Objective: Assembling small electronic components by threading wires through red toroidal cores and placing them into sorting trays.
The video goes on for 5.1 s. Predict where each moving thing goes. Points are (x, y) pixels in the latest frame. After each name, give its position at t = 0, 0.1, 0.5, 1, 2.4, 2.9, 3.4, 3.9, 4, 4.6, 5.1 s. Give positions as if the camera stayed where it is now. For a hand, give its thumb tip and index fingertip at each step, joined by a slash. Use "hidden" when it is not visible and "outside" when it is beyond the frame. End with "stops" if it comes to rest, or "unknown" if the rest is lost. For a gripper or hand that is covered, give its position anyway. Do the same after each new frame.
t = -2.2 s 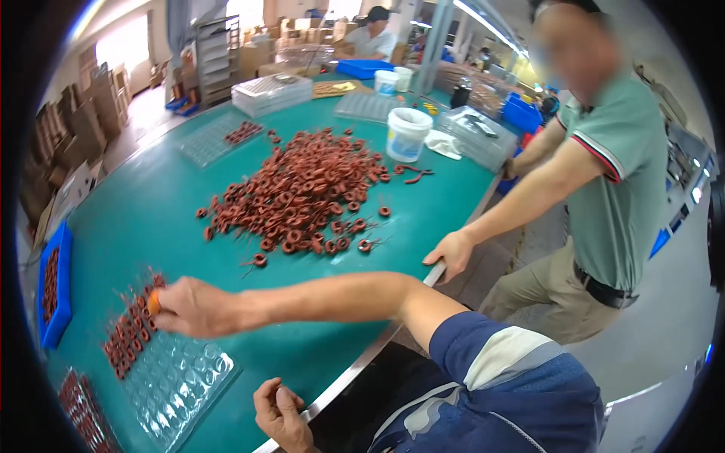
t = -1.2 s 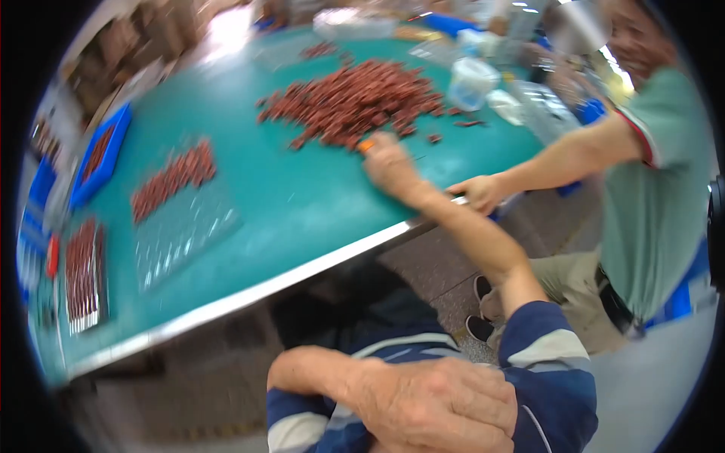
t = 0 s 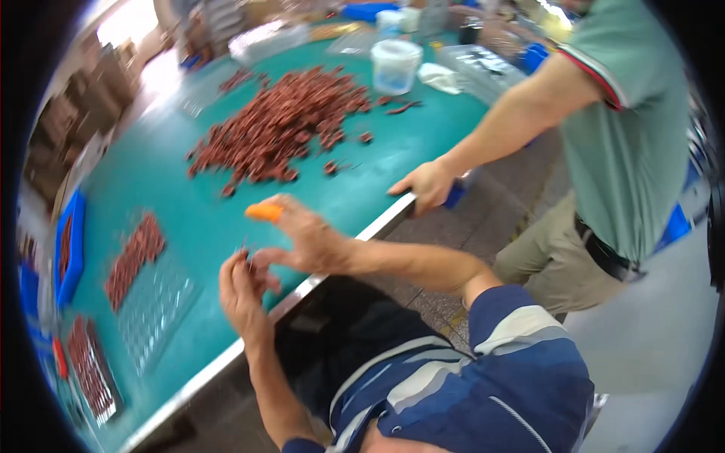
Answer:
red wire-wound toroidal coil: (249, 267) (257, 267) (270, 274) (247, 282) (245, 302) (259, 303) (261, 304) (247, 308) (247, 312) (250, 310) (253, 312)
left hand: (238, 260)/(250, 247) (242, 262)/(256, 250) (256, 264)/(274, 258) (234, 275)/(249, 271) (238, 293)/(243, 289) (269, 293)/(261, 285) (263, 297)/(268, 293) (247, 300)/(251, 293) (244, 305)/(251, 299) (259, 302)/(262, 290) (272, 300)/(256, 291)
right hand: (262, 258)/(256, 219) (259, 256)/(257, 226) (270, 263)/(270, 253) (251, 252)/(249, 269) (262, 273)/(257, 268) (268, 266)/(270, 275) (273, 281)/(273, 285) (266, 277)/(263, 279) (264, 285)/(262, 289) (272, 290)/(271, 284) (268, 282)/(281, 296)

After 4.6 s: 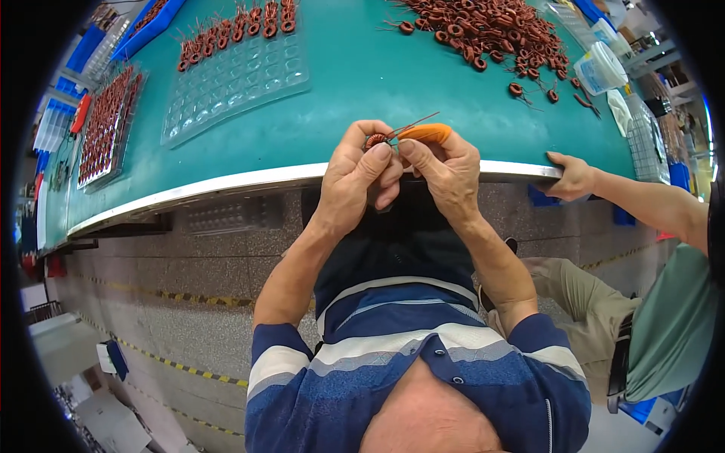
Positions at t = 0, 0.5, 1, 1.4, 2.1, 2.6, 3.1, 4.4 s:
red wire-wound toroidal coil: (377, 143) (380, 147) (383, 163) (379, 150) (360, 150) (353, 144) (316, 132) (255, 36)
left hand: (385, 143)/(391, 134) (395, 151)/(381, 131) (392, 180)/(388, 149) (377, 153)/(388, 137) (369, 144)/(368, 140) (363, 140)/(361, 137) (329, 126)/(325, 122) (295, 118)/(298, 112)
right hand: (404, 142)/(401, 136) (412, 131)/(404, 154) (400, 137)/(401, 155) (411, 133)/(408, 149) (389, 129)/(390, 119) (373, 123)/(372, 119) (319, 105)/(322, 105) (401, 43)/(399, 25)

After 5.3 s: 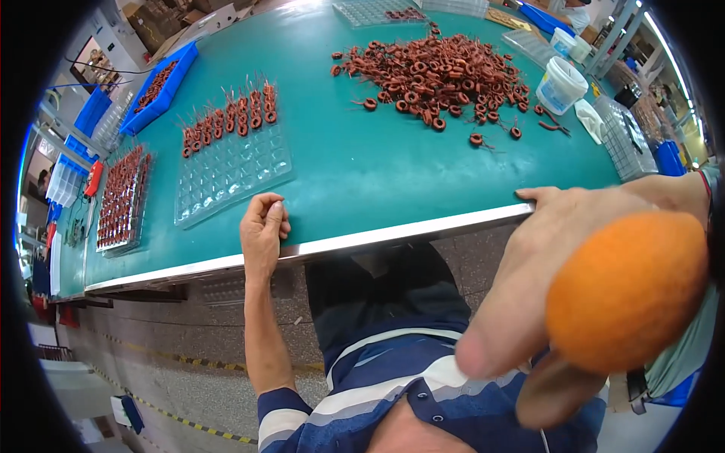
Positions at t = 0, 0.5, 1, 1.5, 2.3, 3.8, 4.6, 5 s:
red wire-wound toroidal coil: hidden hidden (411, 98) (409, 91) (334, 176) (338, 188) (342, 181) (345, 178)
left hand: (277, 203)/(282, 201) (278, 201)/(283, 199) (278, 201)/(283, 199) (281, 200)/(285, 198) (329, 172)/(344, 169) (347, 186)/(349, 177) (354, 190)/(357, 183) (357, 178)/(358, 170)
right hand: (537, 386)/(474, 341) (429, 85)/(427, 64) (414, 101)/(409, 89) (406, 87)/(407, 76) (352, 169)/(357, 131) (374, 156)/(370, 159) (636, 294)/(642, 72) (463, 124)/(445, 86)

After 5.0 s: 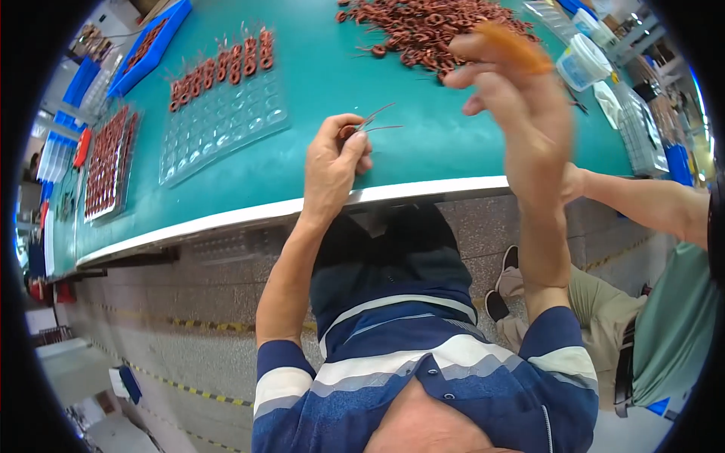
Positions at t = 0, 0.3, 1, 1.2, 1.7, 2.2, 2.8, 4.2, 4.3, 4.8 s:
red wire-wound toroidal coil: (348, 133) (352, 141) (365, 143) (367, 151) (370, 151) (359, 152) (353, 150) (362, 153) (362, 151) (357, 153)
left hand: (361, 133)/(363, 124) (367, 141)/(366, 128) (375, 144)/(382, 137) (365, 139)/(385, 152) (378, 153)/(383, 146) (369, 148)/(375, 147) (364, 144)/(369, 145) (357, 150)/(367, 140) (357, 148)/(365, 137) (361, 150)/(374, 145)
right hand: (500, 81)/(479, 36) (394, 125)/(397, 119) (399, 125)/(399, 109) (398, 135)/(402, 127) (395, 118)/(399, 132) (384, 143)/(395, 135) (388, 133)/(378, 133) (384, 132)/(385, 142) (381, 133)/(381, 140) (369, 149)/(371, 143)

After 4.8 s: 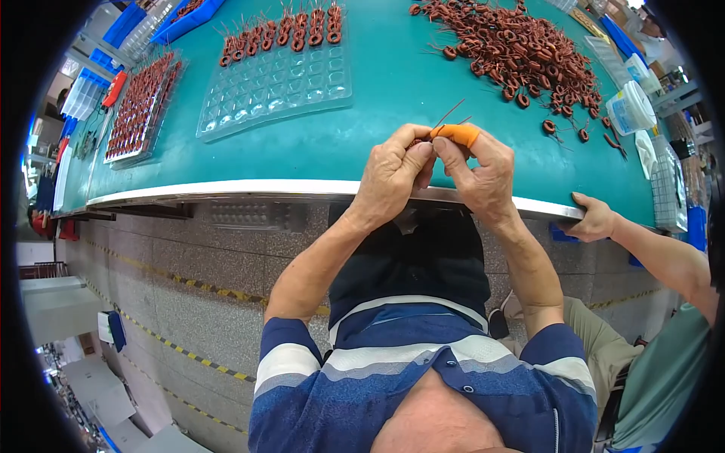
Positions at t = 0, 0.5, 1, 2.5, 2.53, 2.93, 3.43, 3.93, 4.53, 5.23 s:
red wire-wound toroidal coil: (423, 145) (417, 146) (419, 142) (336, 48) stops
left hand: (428, 143)/(439, 141) (421, 141)/(431, 142) (422, 140)/(431, 138) (380, 138)/(386, 131) (380, 137)/(386, 131) (374, 136)/(381, 130) unknown
right hand: (437, 144)/(440, 139) (432, 139)/(459, 115) (431, 136)/(437, 123) (440, 61)/(440, 36) (451, 62)/(453, 37) (492, 66)/(493, 58) (504, 61)/(504, 54) (507, 28)/(517, 12) (525, 21)/(525, 18) (496, 12)/(499, 11)

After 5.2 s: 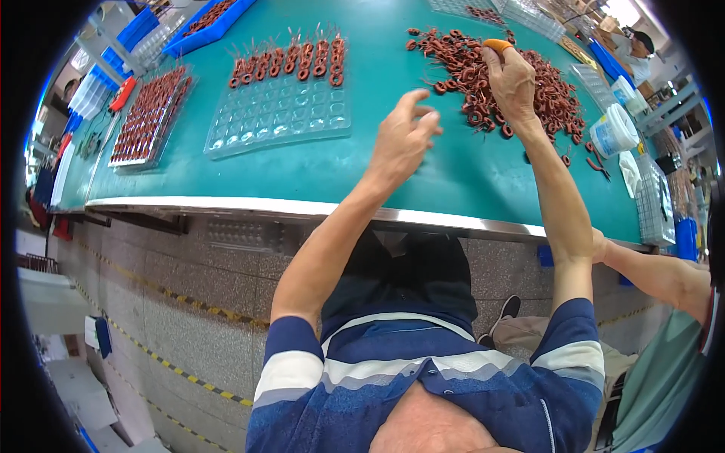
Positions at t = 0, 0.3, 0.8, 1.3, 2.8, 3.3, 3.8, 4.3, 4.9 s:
red wire-wound toroidal coil: (489, 57) (430, 93) (423, 113) (408, 114) (392, 104) (421, 110) (395, 113) (407, 113) (414, 102)
left hand: (435, 114)/(431, 101) (431, 95)/(434, 86) (432, 113)/(438, 110) (413, 99)/(420, 107) (405, 103)/(403, 97) (417, 93)/(429, 113) (406, 112)/(409, 111) (403, 110)/(410, 117) (421, 108)/(421, 90)
right hand: (485, 48)/(488, 46) (452, 69)/(453, 64) (437, 86)/(436, 88) (427, 98)/(436, 95) (439, 82)/(426, 92) (449, 84)/(450, 95) (427, 90)/(424, 96) (430, 85)/(418, 100) (433, 93)/(431, 108)

